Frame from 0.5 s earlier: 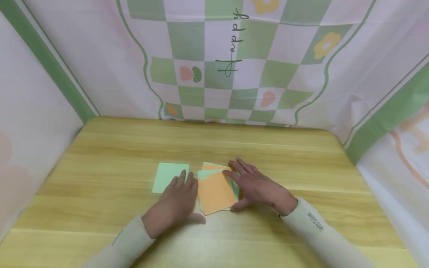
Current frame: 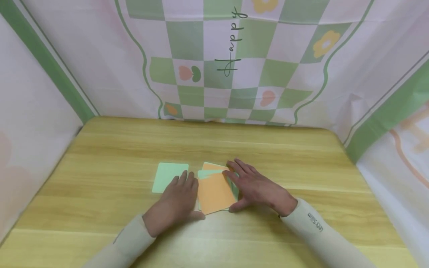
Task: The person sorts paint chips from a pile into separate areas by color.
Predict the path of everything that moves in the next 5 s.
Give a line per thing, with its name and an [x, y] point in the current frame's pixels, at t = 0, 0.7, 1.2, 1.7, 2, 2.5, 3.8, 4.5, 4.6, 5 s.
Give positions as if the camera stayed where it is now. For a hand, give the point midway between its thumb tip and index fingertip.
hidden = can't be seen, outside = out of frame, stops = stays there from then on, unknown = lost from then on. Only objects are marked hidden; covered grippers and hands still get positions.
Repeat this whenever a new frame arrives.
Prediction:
orange square paint chip: [217, 193] [217, 194] [220, 193] [230, 190] [243, 186] [257, 184] [283, 185] [288, 189] stops
left hand: [209, 198] [210, 197] [212, 196] [220, 194] [230, 189] [242, 187] [263, 185] [263, 187] stops
right hand: [236, 191] [237, 192] [239, 191] [249, 189] [260, 187] [273, 183] [293, 185] [294, 188] stops

